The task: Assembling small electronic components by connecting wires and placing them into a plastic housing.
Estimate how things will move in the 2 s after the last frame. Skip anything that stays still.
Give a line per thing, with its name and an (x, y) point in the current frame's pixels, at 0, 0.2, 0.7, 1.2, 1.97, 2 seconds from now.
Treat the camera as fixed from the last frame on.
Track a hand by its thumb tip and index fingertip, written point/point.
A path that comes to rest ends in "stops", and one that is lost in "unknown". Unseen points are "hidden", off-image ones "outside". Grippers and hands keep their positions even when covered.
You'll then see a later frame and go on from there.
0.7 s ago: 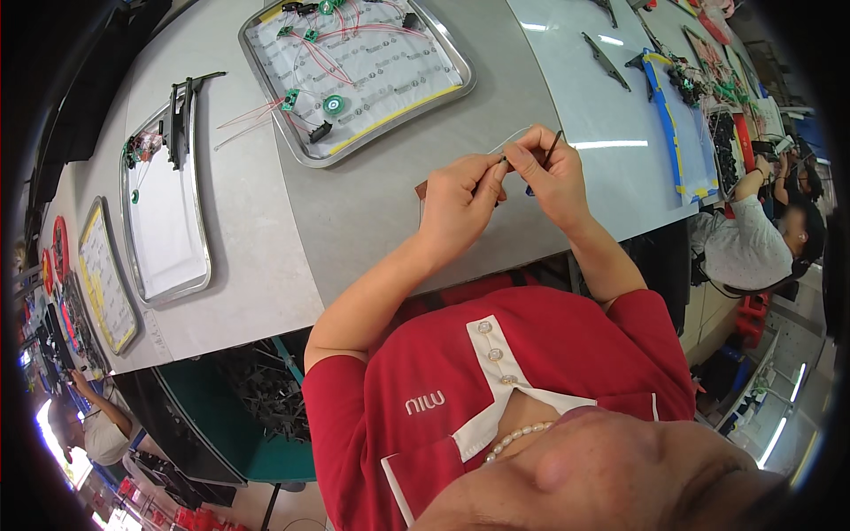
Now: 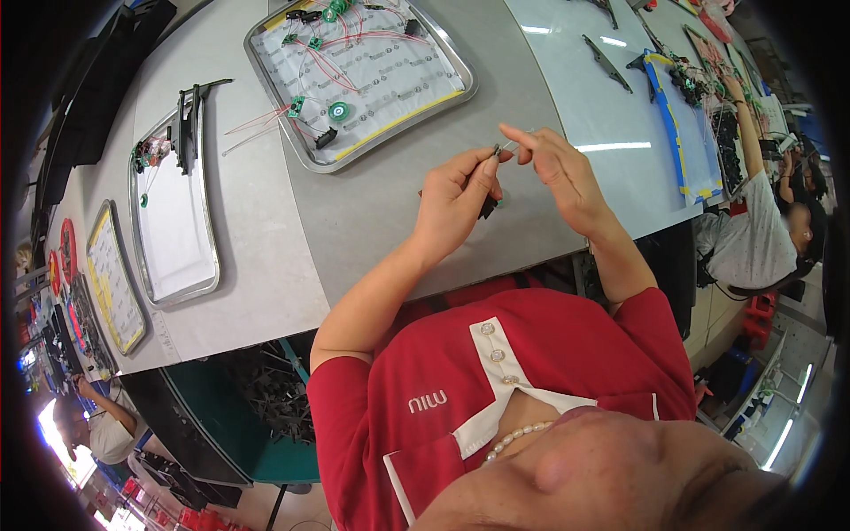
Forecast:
thin blue-handled tool: hidden hidden hidden (550, 148) (562, 176) (560, 179)
right hand: (534, 152)/(513, 126) (523, 160)/(502, 133) (517, 161)/(494, 134) (520, 145)/(512, 143) (535, 148)/(531, 135) (536, 153)/(528, 142)

